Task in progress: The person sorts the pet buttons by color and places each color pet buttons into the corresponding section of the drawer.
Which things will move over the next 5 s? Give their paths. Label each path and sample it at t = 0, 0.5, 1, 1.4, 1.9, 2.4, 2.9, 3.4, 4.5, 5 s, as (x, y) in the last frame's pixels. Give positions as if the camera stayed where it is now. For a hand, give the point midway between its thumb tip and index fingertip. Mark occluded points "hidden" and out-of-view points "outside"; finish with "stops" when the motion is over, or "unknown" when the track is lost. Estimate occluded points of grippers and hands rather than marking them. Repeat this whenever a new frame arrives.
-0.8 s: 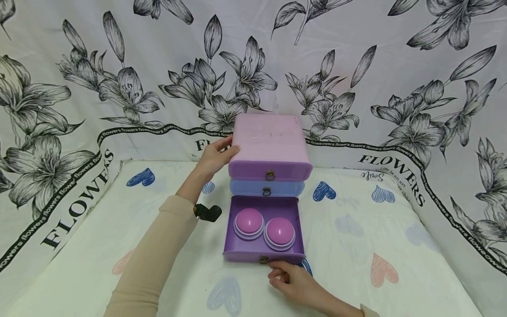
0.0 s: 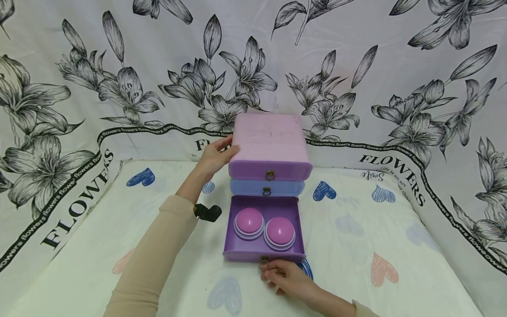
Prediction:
purple plastic drawer: (264, 241) (264, 241) (263, 240) (265, 235) (265, 227) (265, 220) (264, 213) (264, 208) (265, 203) (265, 202)
right hand: (258, 274) (253, 272) (254, 270) (256, 262) (256, 247) (255, 236) (255, 226) (256, 218) (256, 211) (256, 210)

